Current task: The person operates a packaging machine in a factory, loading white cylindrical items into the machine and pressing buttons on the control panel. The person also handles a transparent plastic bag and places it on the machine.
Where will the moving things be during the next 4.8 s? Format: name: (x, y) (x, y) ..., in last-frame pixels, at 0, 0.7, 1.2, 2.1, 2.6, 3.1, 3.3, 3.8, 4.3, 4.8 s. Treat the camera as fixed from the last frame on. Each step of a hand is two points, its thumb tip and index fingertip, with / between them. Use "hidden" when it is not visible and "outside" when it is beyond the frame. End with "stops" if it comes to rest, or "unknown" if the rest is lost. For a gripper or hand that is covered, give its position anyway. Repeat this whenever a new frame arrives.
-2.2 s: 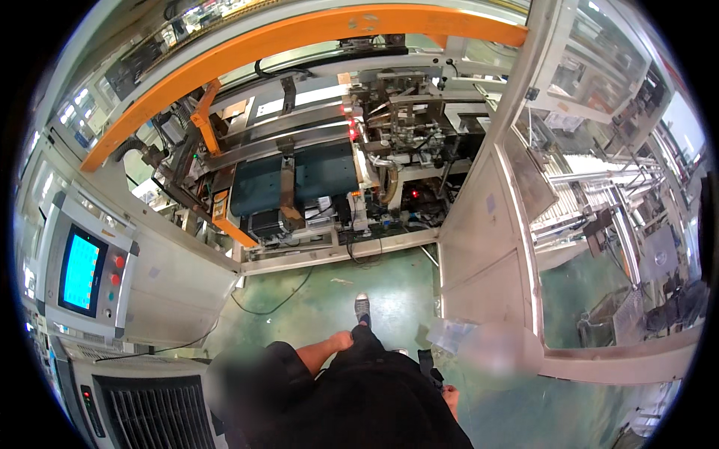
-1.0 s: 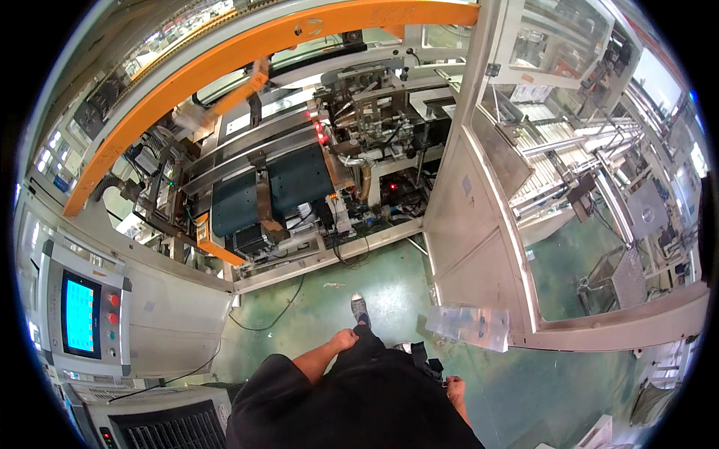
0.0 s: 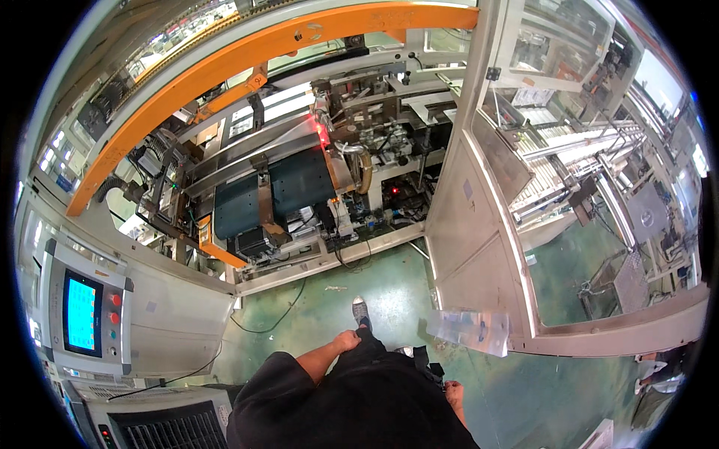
left hand: (360, 341)/(356, 341) (358, 341)/(354, 341) (358, 340)/(354, 341) (360, 341)/(356, 341) (361, 340)/(356, 340) (361, 340)/(356, 340) (361, 341)/(357, 341) (360, 340)/(356, 340) (353, 338)/(347, 336) (335, 343)/(329, 344)
right hand: (448, 381)/(447, 383) (446, 379)/(445, 381) (445, 381)/(443, 384) (444, 383)/(444, 383) (446, 384)/(446, 383) (446, 383)/(446, 384) (446, 383)/(445, 384) (446, 382)/(446, 382) (571, 370)/(567, 362) (607, 336)/(618, 332)

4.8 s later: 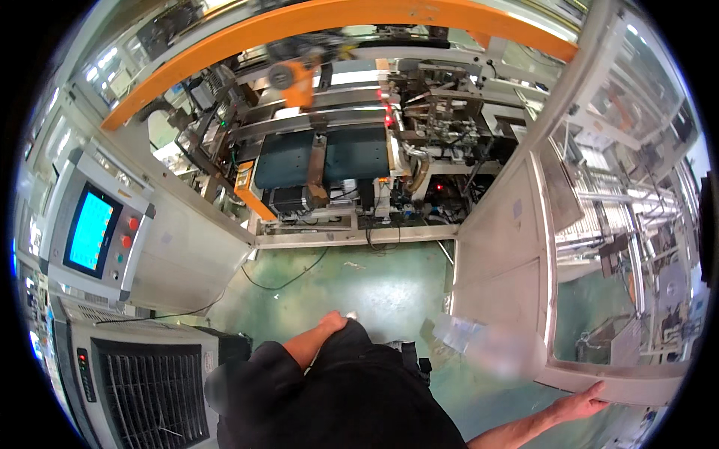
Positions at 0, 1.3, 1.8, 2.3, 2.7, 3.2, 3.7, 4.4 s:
left hand: (347, 319)/(341, 319) (311, 327)/(310, 329) (310, 326)/(309, 327) stops
right hand: (606, 385)/(613, 386) (623, 366)/(618, 381) (623, 365)/(625, 377) (627, 365)/(623, 382) (626, 361)/(620, 381) (622, 369)/(622, 379) stops

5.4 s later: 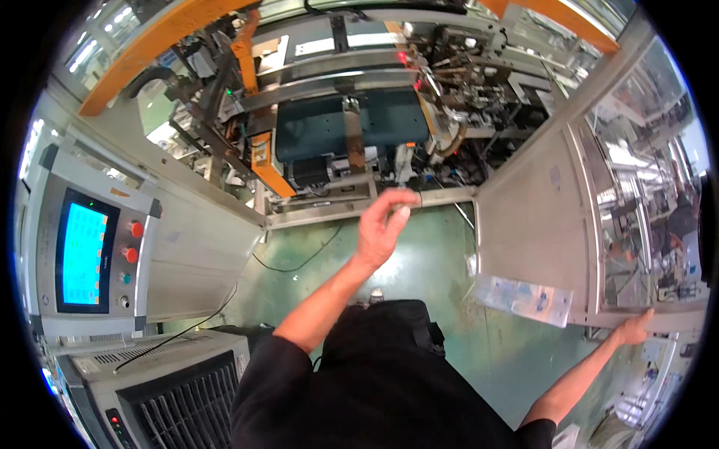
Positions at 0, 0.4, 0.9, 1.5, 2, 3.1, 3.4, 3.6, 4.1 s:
left hand: (408, 211)/(413, 200) outside outside outside outside (395, 261)/(393, 263) (345, 290)/(343, 295) (344, 294)/(342, 296) (374, 299)/(373, 298)

